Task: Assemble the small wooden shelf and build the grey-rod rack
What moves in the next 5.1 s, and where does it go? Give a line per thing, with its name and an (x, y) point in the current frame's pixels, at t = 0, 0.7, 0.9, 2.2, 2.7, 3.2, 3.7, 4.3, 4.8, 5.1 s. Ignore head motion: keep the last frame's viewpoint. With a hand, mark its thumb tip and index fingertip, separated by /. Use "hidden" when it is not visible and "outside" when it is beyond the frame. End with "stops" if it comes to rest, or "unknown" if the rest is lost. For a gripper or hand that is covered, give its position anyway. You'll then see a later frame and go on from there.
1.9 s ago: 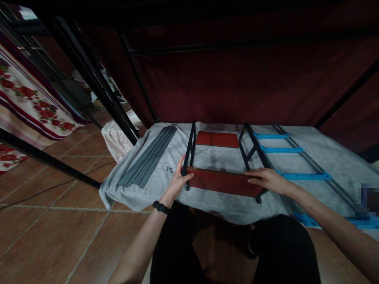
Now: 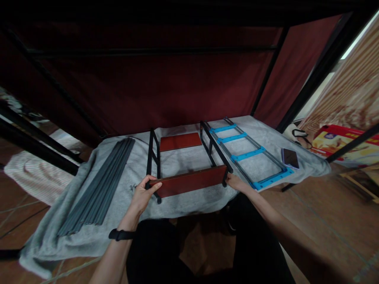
left hand: (162, 183)/(157, 183) (163, 186)/(153, 175) (162, 187)/(149, 171) unknown
right hand: (228, 180)/(222, 180) (211, 176)/(204, 172) stops

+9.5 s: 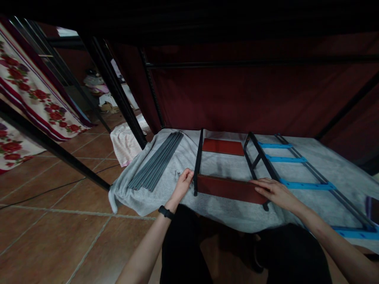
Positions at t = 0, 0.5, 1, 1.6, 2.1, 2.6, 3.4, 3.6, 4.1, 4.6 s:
small wooden shelf with black frame: (228, 169) (228, 169) (228, 168) (228, 168) (228, 168) (229, 167) (224, 168) (223, 168) stops
small metal screw: hidden hidden hidden (176, 175) (268, 223) (311, 199) (292, 188) (292, 187) (290, 186) (290, 186)
left hand: (194, 172)/(192, 179) (194, 173)/(192, 178) (176, 172)/(176, 176) (174, 171)/(174, 173) (263, 227)/(265, 232) (282, 199)/(285, 189) (279, 192)/(277, 182) (278, 191)/(275, 184) (274, 186)/(272, 182) (274, 185)/(270, 181)
right hand: (256, 190)/(249, 182) (257, 190)/(249, 183) (264, 185)/(257, 178) (280, 190)/(280, 178) (271, 230)/(261, 235) (316, 202)/(306, 199) (298, 186)/(292, 187) stops

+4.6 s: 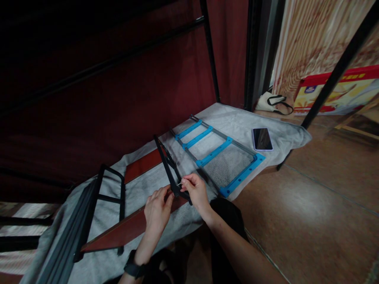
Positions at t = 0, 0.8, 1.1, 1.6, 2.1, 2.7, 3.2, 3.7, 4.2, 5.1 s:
left hand: (171, 193)/(171, 188) (170, 196)/(174, 190) (171, 196)/(174, 191) (169, 197)/(172, 183) (169, 199)/(172, 183) (168, 199)/(172, 185) (168, 199)/(170, 184) (168, 199)/(170, 185) (167, 199)/(169, 185) (166, 200)/(171, 196)
right hand: (183, 179)/(183, 180) (178, 186)/(177, 186) (176, 187)/(177, 189) (178, 188)/(176, 190) (174, 189)/(181, 195) (175, 190)/(182, 196) unknown

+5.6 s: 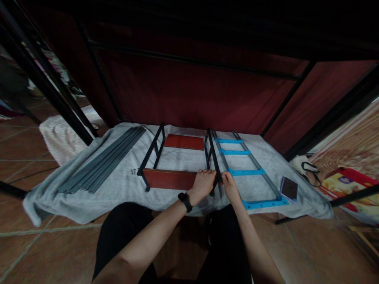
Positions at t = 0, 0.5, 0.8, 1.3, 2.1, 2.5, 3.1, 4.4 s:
left hand: (213, 178)/(215, 178) (213, 178)/(215, 178) (212, 178)/(214, 178) (188, 176)/(191, 166) (138, 168)/(139, 173) (137, 169)/(136, 174) (138, 169)/(135, 175) (139, 168)/(138, 173)

